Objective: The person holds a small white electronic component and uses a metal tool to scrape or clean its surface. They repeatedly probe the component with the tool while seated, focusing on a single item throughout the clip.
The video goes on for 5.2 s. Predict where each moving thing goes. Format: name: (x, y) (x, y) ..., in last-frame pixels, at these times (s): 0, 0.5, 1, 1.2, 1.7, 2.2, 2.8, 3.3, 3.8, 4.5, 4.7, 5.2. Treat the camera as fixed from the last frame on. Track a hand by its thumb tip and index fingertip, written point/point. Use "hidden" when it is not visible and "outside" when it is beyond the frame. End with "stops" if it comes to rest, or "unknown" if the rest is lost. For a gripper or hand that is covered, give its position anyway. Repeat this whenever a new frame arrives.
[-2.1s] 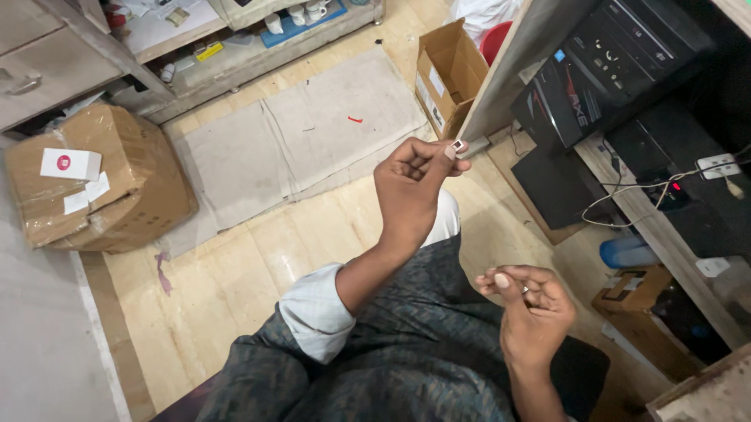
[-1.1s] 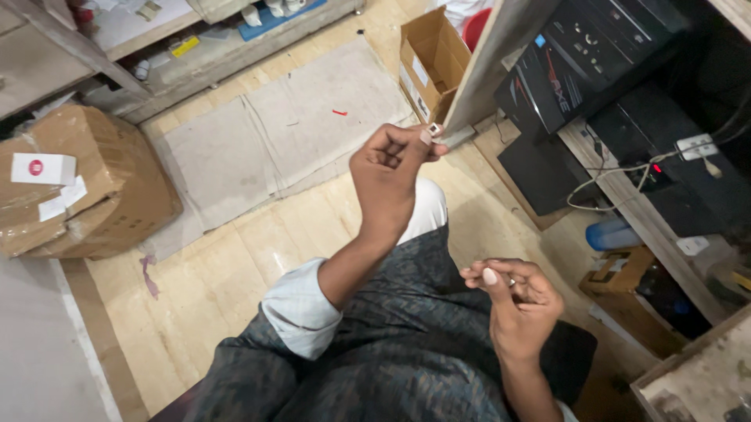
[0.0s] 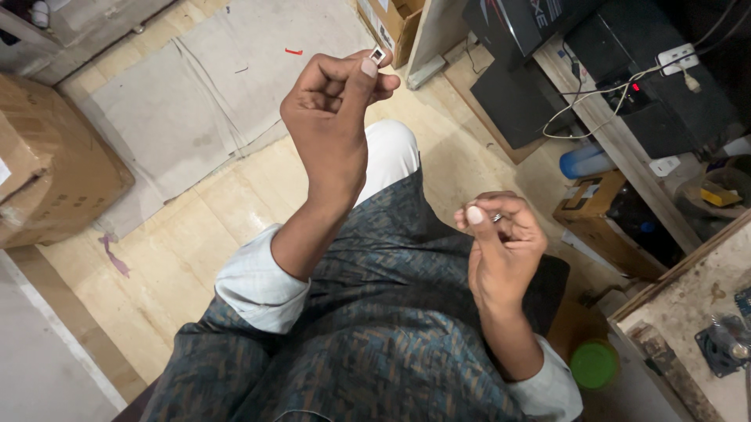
small white electronic component: (377, 55) (374, 55) (371, 60) (370, 60) (367, 61) (365, 61) (365, 66) (364, 66) (360, 62) (353, 59) stops
left hand: (365, 61)/(370, 69) (363, 60)/(367, 67) (360, 66)/(365, 73) (360, 65)/(365, 70) (355, 68)/(360, 74) (353, 67)/(358, 76) (352, 73)/(356, 83) (351, 73)/(356, 80) (349, 70)/(354, 77) (341, 64)/(346, 74) stops
right hand: (475, 210)/(481, 204) (465, 216)/(473, 211) (463, 220)/(474, 217) (468, 218)/(481, 210) (479, 218)/(480, 207) (477, 225)/(481, 214) (489, 208)/(490, 193) (482, 208)/(482, 199) (474, 214)/(473, 206) (470, 217)/(469, 208) (471, 216)/(471, 208) (457, 219)/(462, 212)

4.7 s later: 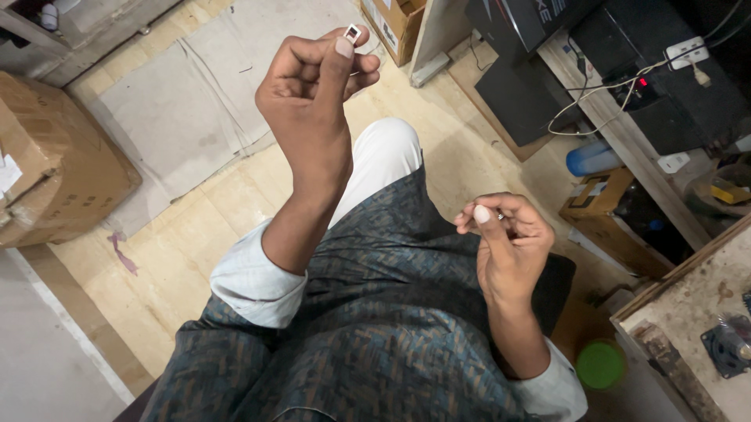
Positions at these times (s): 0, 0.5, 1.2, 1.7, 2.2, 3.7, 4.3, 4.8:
small white electronic component: (352, 34) (350, 31) (341, 28) (339, 29) (335, 27) (320, 21) (318, 21) (314, 24)
left hand: (338, 42)/(344, 53) (336, 38)/(343, 47) (328, 37)/(335, 45) (326, 37)/(333, 47) (323, 36)/(331, 45) (308, 28)/(317, 37) (305, 28)/(310, 44) (302, 29)/(304, 42)
right hand: (482, 209)/(482, 200) (466, 212)/(471, 205) (469, 207)/(469, 198) (488, 202)/(487, 190) (484, 203)/(488, 196) (483, 215)/(486, 206) (463, 217)/(465, 208) (448, 225)/(447, 215)

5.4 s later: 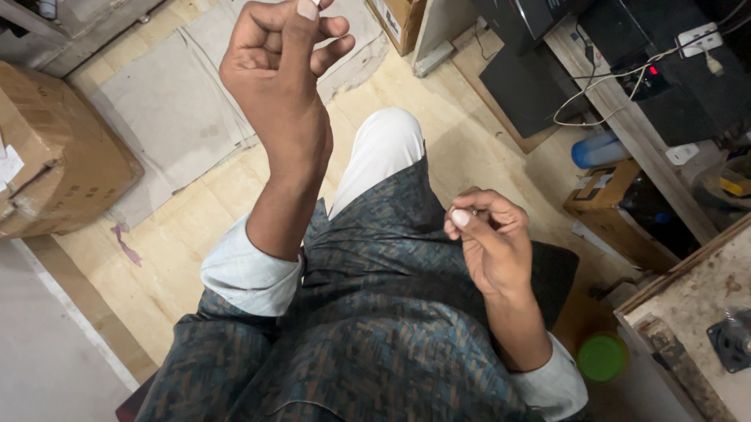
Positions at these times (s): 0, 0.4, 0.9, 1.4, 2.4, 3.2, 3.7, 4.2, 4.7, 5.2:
small white electronic component: (315, 1) (367, 25) (452, 100) (513, 166) (489, 223) (488, 239) (489, 245) (485, 240) (485, 188) (493, 231)
left hand: (302, 5)/(305, 21) (354, 29)/(357, 40) (435, 105)/(439, 107) (496, 169)/(496, 169) (477, 218)/(477, 222) (480, 236)/(477, 239) (477, 240)/(481, 244) (474, 233)/(479, 241) (474, 192)/(476, 191) (483, 226)/(485, 230)
right hand: (458, 216)/(458, 204) (450, 247)/(441, 223) (488, 243)/(480, 232) (516, 201)/(508, 163) (511, 186)/(513, 180) (505, 216)/(509, 218) (507, 235)/(503, 235) (505, 239)/(504, 239) (497, 231)/(505, 234) (492, 216)/(496, 212)

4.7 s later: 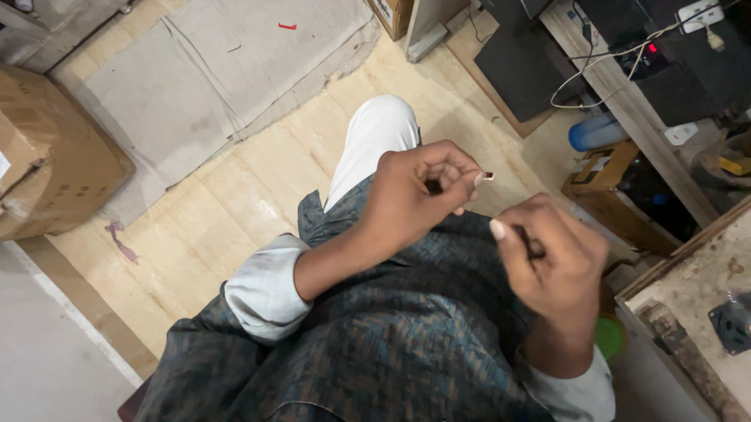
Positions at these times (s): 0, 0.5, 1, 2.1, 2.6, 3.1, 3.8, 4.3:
small white electronic component: (486, 176) (495, 220) (484, 214) (484, 204) (477, 186) (474, 219) (474, 183) (479, 201)
left hand: (474, 180)/(476, 179) (485, 216)/(487, 220) (476, 214)/(468, 217) (474, 203)/(470, 208) (466, 188)/(461, 192) (465, 215)/(463, 219) (466, 184)/(462, 188) (470, 200)/(471, 203)
right hand: (499, 220)/(508, 223) (494, 204)/(497, 200) (511, 190)/(514, 190) (509, 193)/(509, 189) (480, 209)/(485, 204) (487, 213)/(490, 211) (476, 215)/(481, 212) (473, 212)/(476, 207)

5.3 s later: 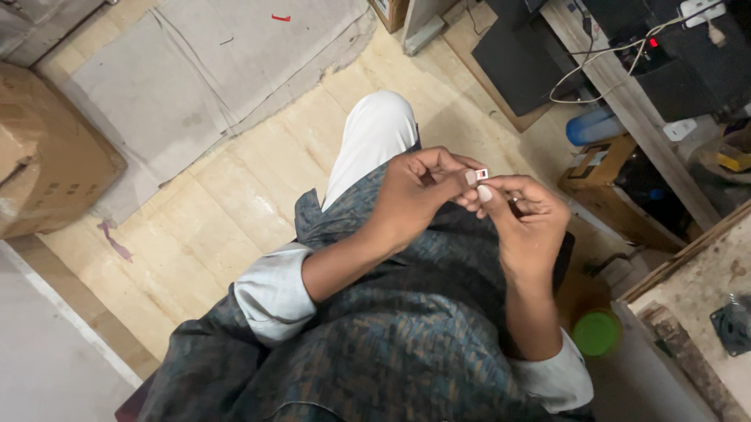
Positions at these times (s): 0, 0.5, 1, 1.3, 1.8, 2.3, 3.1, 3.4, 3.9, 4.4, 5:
small white electronic component: (481, 175) (472, 152) (470, 152) (473, 152) (487, 163) (567, 211) (560, 245) (539, 232) (555, 231) (539, 220) (544, 220)
metal tweezers: hidden hidden hidden hidden hidden outside outside outside (692, 344) (593, 295) (567, 285)
left hand: (469, 175)/(476, 174) (458, 152)/(461, 159) (457, 150)/(461, 155) (460, 149)/(462, 154) (470, 160)/(467, 167) (554, 206)/(546, 208) (551, 236)/(539, 236) (532, 223)/(519, 225) (540, 223)/(534, 225) (524, 210)/(520, 221) (529, 210)/(523, 218)
right hand: (485, 188)/(484, 182) (479, 195)/(477, 182) (490, 193)/(489, 180) (480, 194)/(485, 182) (493, 208)/(528, 183) (553, 262)/(585, 236) outside outside outside (575, 286)/(580, 278) (558, 274)/(558, 267)

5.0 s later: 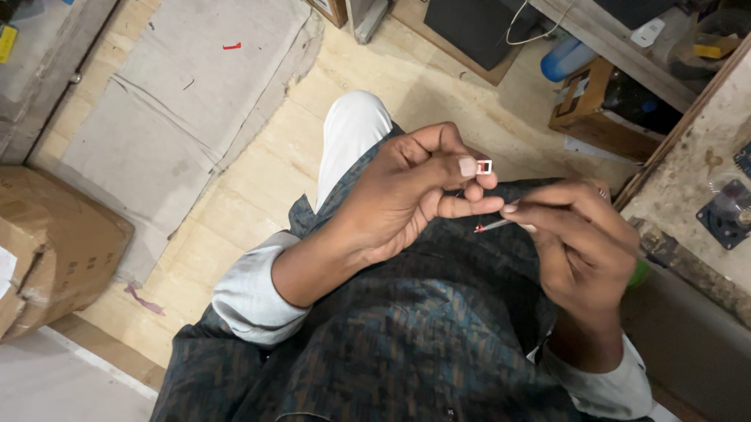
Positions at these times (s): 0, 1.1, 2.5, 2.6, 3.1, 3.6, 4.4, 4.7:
small white electronic component: (483, 168) (488, 176) (457, 155) (456, 153) (444, 146) (439, 147) (451, 162) (483, 184)
metal tweezers: (520, 219) (504, 210) (507, 195) (493, 191) (480, 187) (491, 186) (560, 307) hidden
left hand: (468, 162)/(465, 171) (476, 174)/(468, 178) (443, 152)/(437, 153) (442, 148)/(436, 154) (430, 145)/(424, 149) (427, 149)/(419, 154) (443, 159)/(437, 168) (476, 179)/(470, 185)
right hand: (520, 212)/(515, 206) (508, 212)/(496, 195) (494, 203)/(478, 189) (485, 197)/(462, 186) (474, 189)/(460, 184) (488, 174)/(474, 179) (587, 259)/(577, 246) (537, 268)/(533, 252)

